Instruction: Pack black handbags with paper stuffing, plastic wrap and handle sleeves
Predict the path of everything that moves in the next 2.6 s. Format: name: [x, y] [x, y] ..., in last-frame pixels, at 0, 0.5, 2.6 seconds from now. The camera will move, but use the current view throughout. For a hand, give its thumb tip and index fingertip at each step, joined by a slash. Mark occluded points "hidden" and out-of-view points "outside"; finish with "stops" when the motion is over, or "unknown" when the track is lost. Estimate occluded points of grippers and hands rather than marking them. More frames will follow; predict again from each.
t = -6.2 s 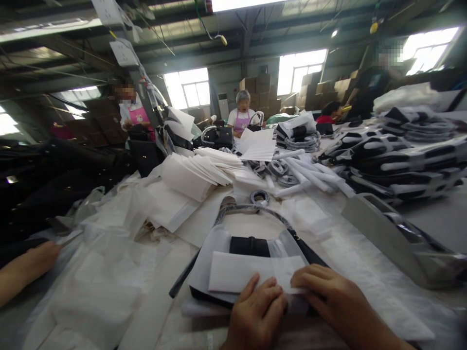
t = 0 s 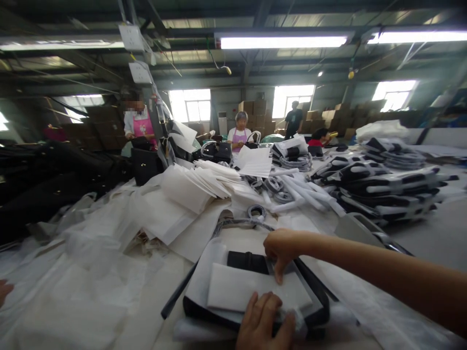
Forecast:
translucent plastic wrap strip: [286, 290] [291, 298] [286, 284]
right hand: [278, 279]/[280, 262] [290, 313]/[260, 248] [268, 260]/[257, 243]

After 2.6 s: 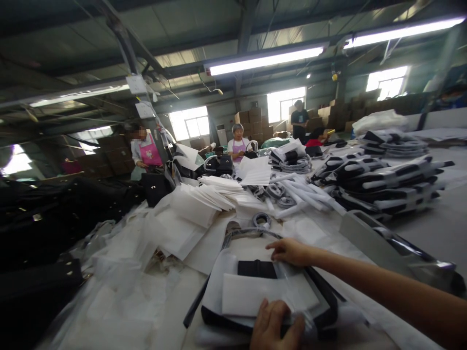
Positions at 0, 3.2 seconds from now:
translucent plastic wrap strip: [293, 287] [269, 249]
right hand: [276, 265]/[265, 250] [335, 284]/[326, 284]

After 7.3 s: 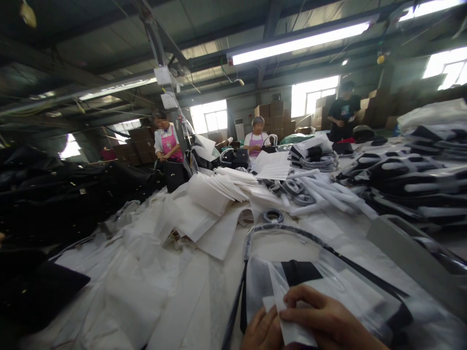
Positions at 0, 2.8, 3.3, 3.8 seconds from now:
black handbag in white wrapping: [306, 290] hidden hidden [306, 301]
translucent plastic wrap strip: [281, 301] [262, 275] [267, 274] [280, 286]
right hand: [304, 332]/[276, 320] [256, 271]/[255, 267] [255, 267]/[255, 262] [284, 279]/[275, 274]

